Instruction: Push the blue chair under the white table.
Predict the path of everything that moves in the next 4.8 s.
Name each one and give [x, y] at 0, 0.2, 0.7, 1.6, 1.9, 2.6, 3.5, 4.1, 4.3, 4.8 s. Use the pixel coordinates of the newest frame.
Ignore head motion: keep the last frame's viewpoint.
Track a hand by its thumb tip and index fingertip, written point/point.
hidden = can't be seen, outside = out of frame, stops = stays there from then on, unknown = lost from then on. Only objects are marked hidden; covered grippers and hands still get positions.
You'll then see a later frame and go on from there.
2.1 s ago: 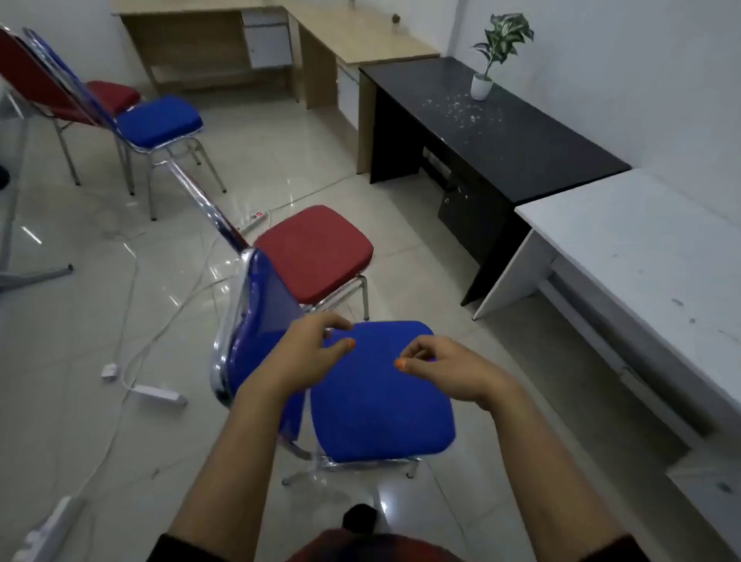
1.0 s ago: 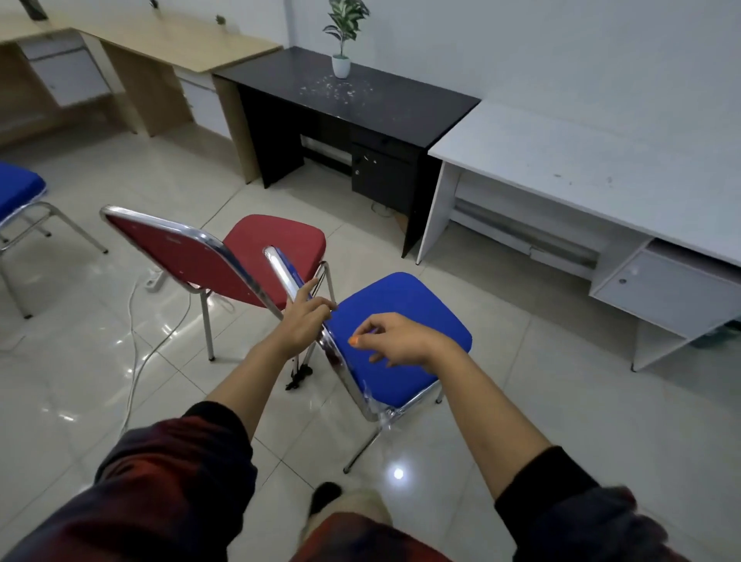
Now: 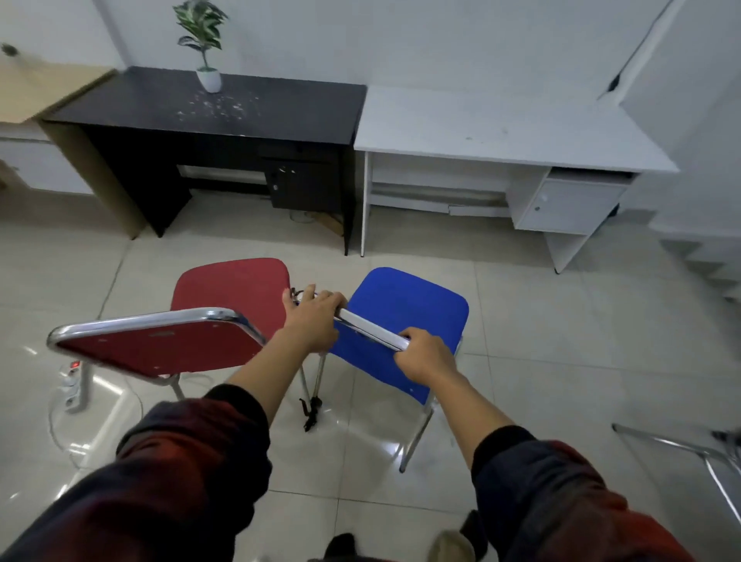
blue padded chair with chrome frame: [386, 326] [392, 321] [428, 290] [421, 288] [416, 298] [445, 285] [495, 283] [499, 275] [487, 267] [488, 253]
left hand: [334, 330]/[344, 307] [338, 319]/[344, 310] [389, 299]/[388, 295] [397, 293]/[404, 292] [393, 305]/[402, 303] [429, 285]/[438, 283] [478, 290]/[481, 284] [490, 277]/[494, 272] [465, 267]/[471, 265] [472, 251]/[474, 250]
right hand: [401, 352]/[397, 339] [396, 356]/[395, 339] [450, 323]/[443, 307] [451, 318]/[453, 309] [425, 329]/[447, 325] [477, 300]/[476, 294] [525, 296]/[523, 290] [531, 281]/[529, 274] [513, 277]/[511, 272] [512, 258]/[512, 253]

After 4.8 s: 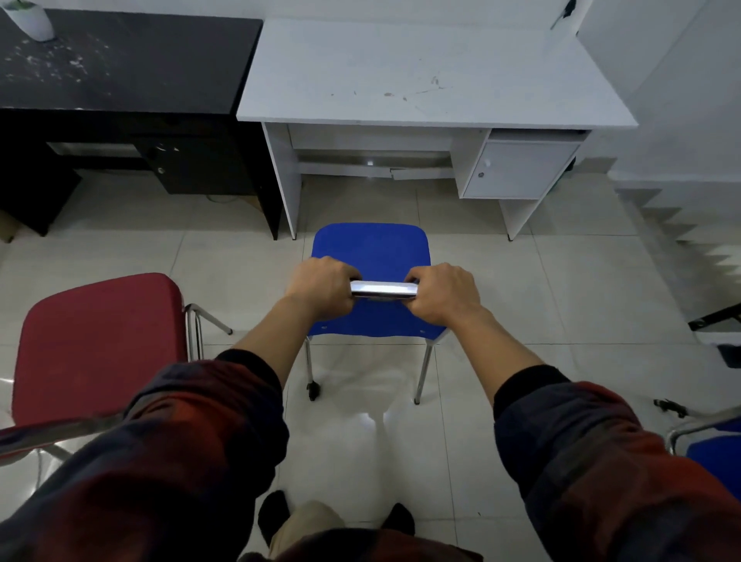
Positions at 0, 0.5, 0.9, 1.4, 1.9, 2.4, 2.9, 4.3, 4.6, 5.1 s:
blue padded chair with chrome frame: [376, 282] [359, 259] [353, 228] [341, 209] [368, 189] [403, 183] [399, 171] [402, 137] [402, 134] [398, 132]
left hand: [351, 285]/[358, 280] [329, 264]/[336, 256] [329, 233]/[335, 228] [323, 216]/[330, 211] [350, 184]/[348, 184] [390, 196]/[388, 196] [382, 175]/[380, 174] [390, 141]/[388, 139] [391, 134]/[388, 130] [390, 140]/[390, 136]
right hand: [404, 291]/[407, 281] [384, 272]/[383, 265] [374, 245]/[381, 238] [364, 226]/[372, 218] [390, 186]/[395, 181] [434, 194]/[436, 188] [416, 180]/[424, 178] [419, 146]/[427, 143] [420, 137]/[430, 136] [418, 145]/[426, 142]

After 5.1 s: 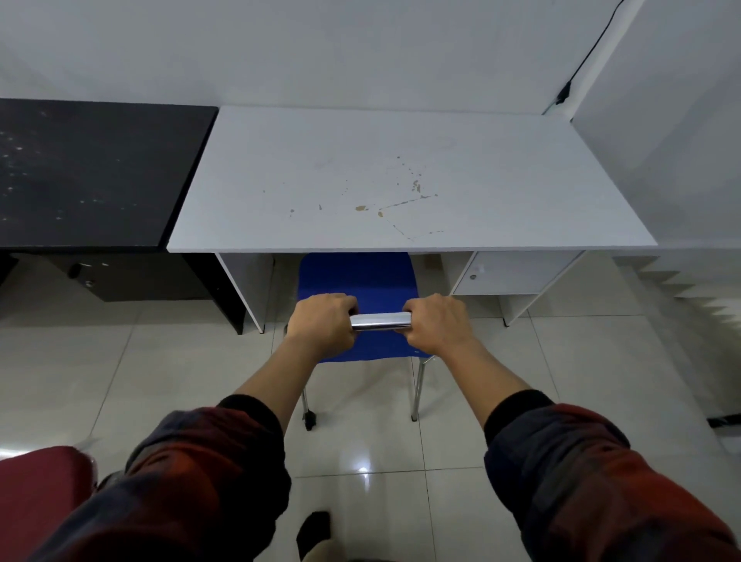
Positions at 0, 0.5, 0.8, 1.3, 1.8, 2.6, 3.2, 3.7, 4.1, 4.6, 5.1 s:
blue padded chair with chrome frame: [367, 305] [372, 314] [371, 313] [376, 298] [366, 295] [371, 282] [377, 276] [372, 279] [361, 284] [363, 283] [367, 299]
left hand: [356, 321]/[356, 313] [349, 330]/[363, 322] [347, 327]/[362, 321] [350, 300]/[359, 299] [327, 289]/[343, 288] [362, 281]/[358, 276] [376, 266]/[368, 261] [362, 275]/[357, 272] [350, 282]/[343, 283] [349, 281]/[338, 254] [336, 313]/[320, 257]
right hand: [394, 322]/[406, 312] [403, 333]/[413, 326] [402, 330]/[411, 322] [393, 304]/[414, 300] [374, 297]/[390, 296] [409, 280]/[410, 277] [409, 271]/[415, 266] [398, 276]/[409, 277] [383, 282]/[398, 284] [385, 293]/[403, 255] [372, 313]/[403, 254]

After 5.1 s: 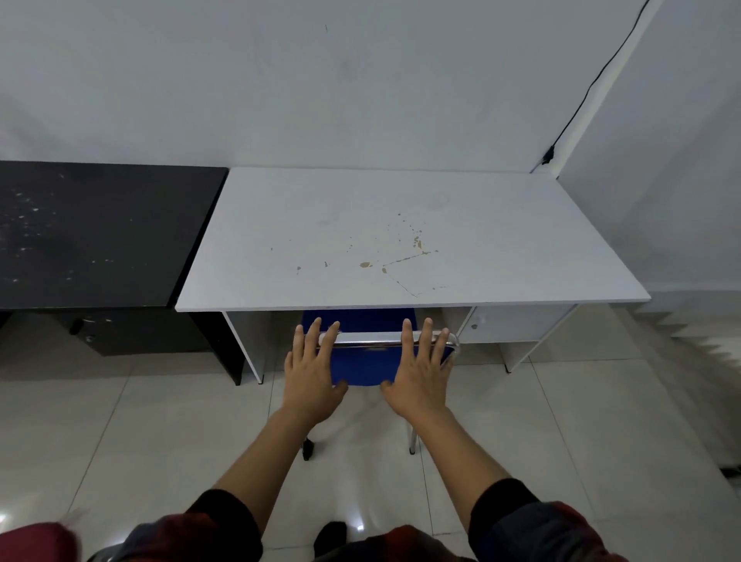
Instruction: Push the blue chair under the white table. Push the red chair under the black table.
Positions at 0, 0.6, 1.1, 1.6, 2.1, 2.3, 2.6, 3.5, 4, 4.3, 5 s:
red padded chair with chrome frame: [37, 543] [37, 543] [37, 543] [37, 543] [37, 543] [37, 543] outside outside outside outside outside
left hand: [346, 377]/[332, 322] [327, 397]/[317, 347] [301, 559]/[300, 515] outside outside outside outside unknown
right hand: [383, 377]/[412, 319] [320, 441]/[341, 406] [322, 553]/[332, 514] outside outside outside outside unknown

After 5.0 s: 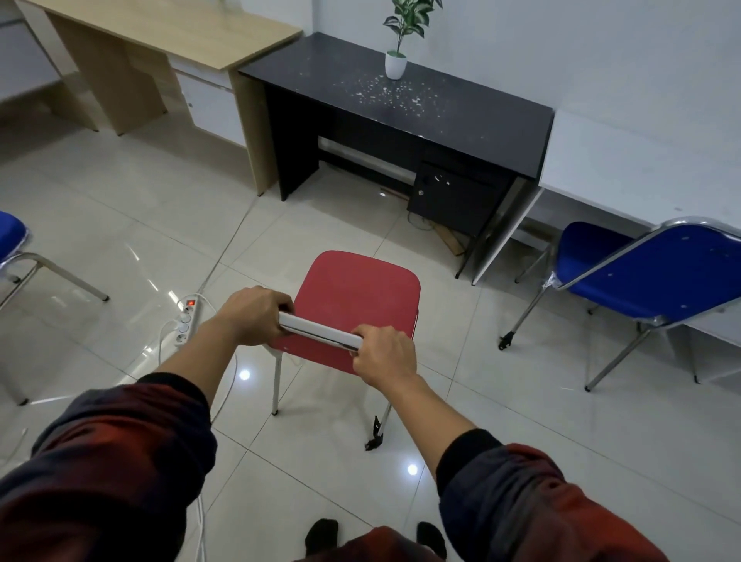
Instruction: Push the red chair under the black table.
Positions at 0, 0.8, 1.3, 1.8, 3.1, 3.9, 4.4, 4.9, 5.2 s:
red padded chair with chrome frame: [344, 316] [339, 291] [334, 281] [336, 268] [332, 230] [330, 230] [317, 232] [318, 210] [336, 207]
left hand: [288, 331]/[290, 320] [278, 276]/[281, 268] [270, 252]/[275, 244] [276, 225]/[279, 218] [263, 151]/[268, 146] [238, 156]/[242, 156] [242, 154]/[244, 153] [248, 120]/[250, 122] [275, 121]/[270, 122]
right hand: [359, 350]/[353, 338] [345, 292]/[338, 284] [331, 269]/[328, 261] [334, 241]/[329, 235] [311, 171]/[310, 165] [267, 163]/[272, 163] [271, 165]/[276, 163] [274, 129]/[279, 130] [298, 127]/[305, 126]

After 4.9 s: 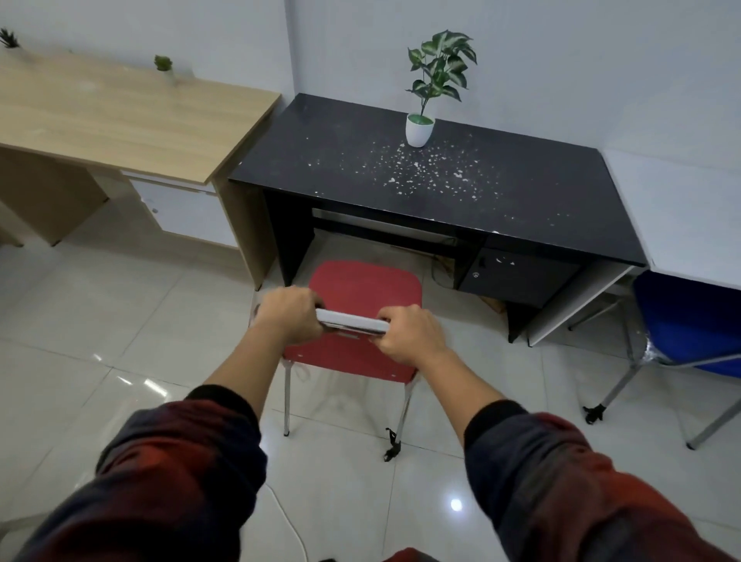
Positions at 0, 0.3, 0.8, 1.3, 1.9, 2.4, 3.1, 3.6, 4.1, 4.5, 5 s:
red padded chair with chrome frame: [357, 319] [377, 301] [399, 281] [384, 300] [338, 306] [339, 286] [377, 260] [374, 248] [353, 229] [347, 226] [336, 219]
left hand: [326, 320]/[323, 314] [361, 307]/[350, 306] [384, 281]/[376, 281] [363, 319]/[363, 314] [317, 333]/[324, 317] [307, 295]/[305, 291] [348, 263]/[344, 260] [345, 262]/[347, 262] [328, 238]/[328, 235] [325, 233]/[332, 232] [309, 222]/[314, 221]
right hand: [375, 333]/[376, 324] [404, 314]/[407, 305] [425, 288]/[431, 281] [418, 323]/[417, 316] [372, 337]/[369, 325] [358, 304]/[362, 297] [396, 270]/[400, 261] [397, 267]/[399, 263] [370, 250]/[373, 243] [371, 250]/[375, 246] [350, 237]/[350, 231]

